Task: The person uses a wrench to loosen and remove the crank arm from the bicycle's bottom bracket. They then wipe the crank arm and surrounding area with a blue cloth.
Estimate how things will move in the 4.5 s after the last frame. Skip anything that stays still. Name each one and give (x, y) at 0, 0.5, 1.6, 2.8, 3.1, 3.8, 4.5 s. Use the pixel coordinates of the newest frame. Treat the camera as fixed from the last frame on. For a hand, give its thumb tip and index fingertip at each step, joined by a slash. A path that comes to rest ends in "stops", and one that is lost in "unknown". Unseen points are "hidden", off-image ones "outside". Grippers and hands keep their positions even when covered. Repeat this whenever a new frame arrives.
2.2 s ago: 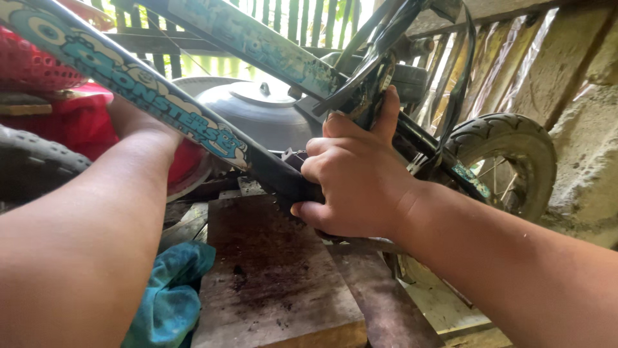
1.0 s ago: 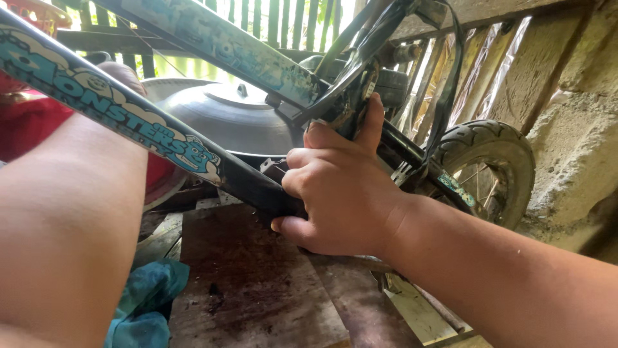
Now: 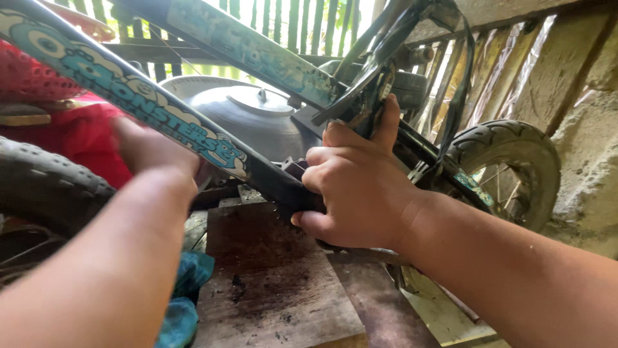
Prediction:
left hand: (150, 116)/(148, 119) (257, 168)/(257, 172) (241, 168)/(265, 168) (274, 192)/(283, 195) (276, 194)/(280, 184) (276, 197)/(278, 193) (278, 211)/(279, 201)
right hand: (303, 226)/(317, 195) (306, 228)/(325, 202) (307, 232)/(318, 200) (311, 232)/(323, 205) stops

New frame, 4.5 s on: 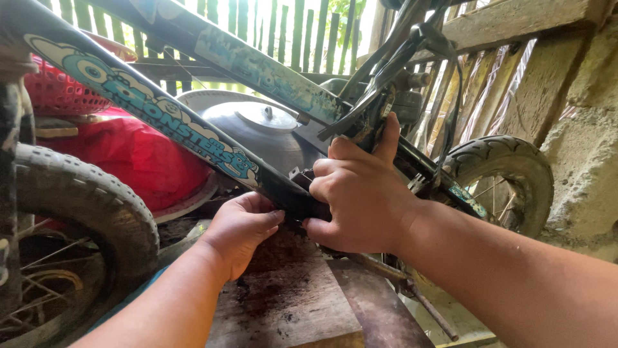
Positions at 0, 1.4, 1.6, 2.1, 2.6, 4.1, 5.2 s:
left hand: (282, 214)/(283, 205) (286, 208)/(290, 198) (283, 216)/(286, 205) (281, 217)/(281, 207) (286, 226)/(285, 211) (287, 220)/(287, 217) (283, 199)/(278, 194)
right hand: (314, 232)/(327, 207) (310, 229)/(323, 206) (310, 227)/(324, 205) (306, 223)/(319, 198) (305, 222)/(320, 199) (307, 224)/(318, 195) (303, 219)/(313, 193)

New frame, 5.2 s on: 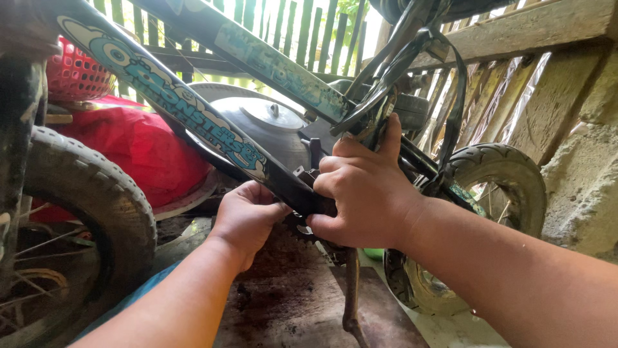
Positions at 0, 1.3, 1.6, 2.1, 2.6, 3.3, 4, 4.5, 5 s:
left hand: (289, 204)/(285, 199) (294, 212)/(289, 200) (297, 204)/(288, 196) (288, 194)/(287, 193) (291, 208)/(293, 205) (289, 224)/(289, 214) (290, 217)/(288, 205) (292, 229)/(294, 217) (291, 208)/(288, 200)

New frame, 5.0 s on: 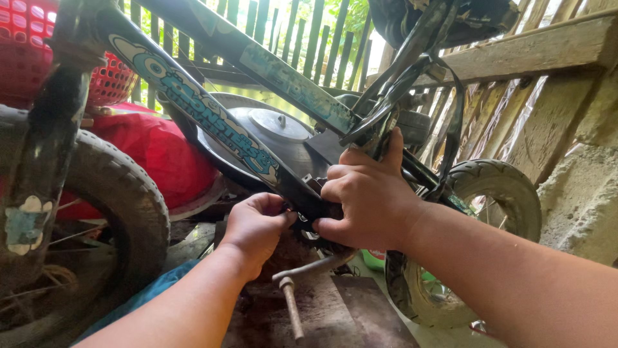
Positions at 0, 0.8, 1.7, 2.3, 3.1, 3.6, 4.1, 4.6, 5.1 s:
left hand: (297, 213)/(294, 206) (299, 234)/(297, 223) (301, 222)/(294, 211) (300, 230)/(294, 219) (300, 222)/(296, 212) (304, 222)/(294, 212) (306, 236)/(298, 219) (303, 233)/(299, 221) (305, 236)/(298, 225)

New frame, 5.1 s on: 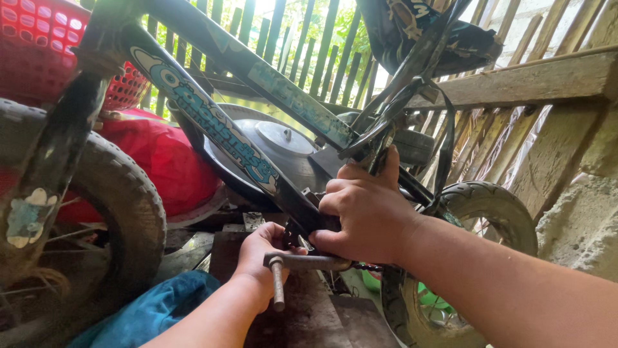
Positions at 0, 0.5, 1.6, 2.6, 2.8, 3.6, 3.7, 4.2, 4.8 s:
blue cloth: (157, 307) (157, 307) (157, 307) (157, 307) (157, 307) (179, 341) (180, 342) (189, 340) (194, 309)
left hand: (298, 249)/(292, 236) (299, 248)/(295, 244) (287, 231)/(289, 240) (259, 244)/(261, 254) (208, 294)/(206, 279) (202, 288)/(196, 284) (208, 292)/(196, 286) (220, 279)/(206, 278) (268, 227)/(257, 206)

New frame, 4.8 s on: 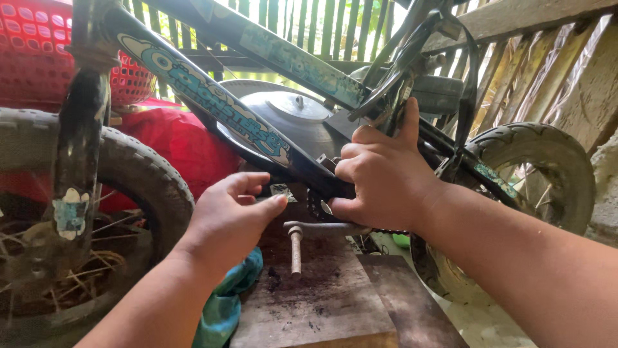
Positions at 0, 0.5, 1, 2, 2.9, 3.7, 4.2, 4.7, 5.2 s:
left hand: (284, 197)/(273, 179) (264, 126)/(264, 131) (261, 134)/(261, 137) (263, 113)/(261, 112) (253, 113)/(253, 105) (259, 110)/(257, 107) stops
right hand: (335, 209)/(348, 185) (333, 209)/(347, 185) (333, 209)/(345, 185) (331, 210)/(343, 183) (448, 179)/(455, 165) (444, 155)/(449, 156) (430, 168)/(442, 155) (427, 172)/(437, 155) (428, 176)/(441, 151)

